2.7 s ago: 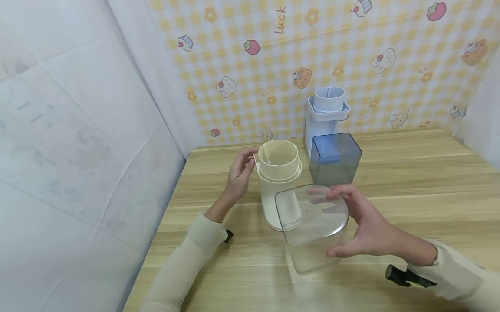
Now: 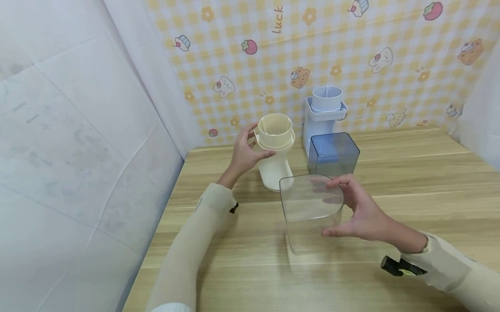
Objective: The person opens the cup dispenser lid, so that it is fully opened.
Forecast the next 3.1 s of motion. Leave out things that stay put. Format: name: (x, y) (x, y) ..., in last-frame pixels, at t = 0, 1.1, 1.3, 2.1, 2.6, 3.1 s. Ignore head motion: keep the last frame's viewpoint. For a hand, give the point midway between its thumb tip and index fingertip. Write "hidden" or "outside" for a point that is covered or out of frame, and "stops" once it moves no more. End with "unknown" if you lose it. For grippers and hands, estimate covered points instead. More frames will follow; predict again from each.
cream cup dispenser base: (275, 152) (269, 139) (268, 137) (268, 132) stops
clear plastic dispenser lid: (311, 212) (298, 197) (295, 190) (283, 177) (278, 172) (279, 167)
left hand: (265, 136) (258, 122) (256, 120) (255, 117) stops
right hand: (325, 210) (308, 192) (304, 185) (290, 169) (285, 162) (286, 157)

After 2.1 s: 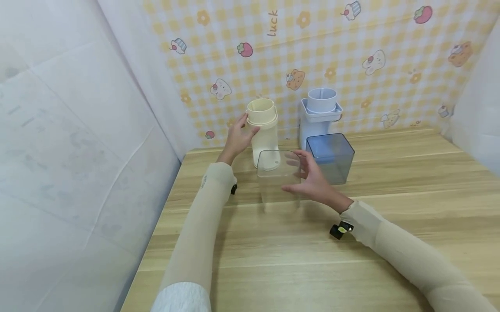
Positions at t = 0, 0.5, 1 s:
clear plastic dispenser lid: (279, 178) (274, 172) (275, 168)
right hand: (286, 170) (281, 163) (282, 158)

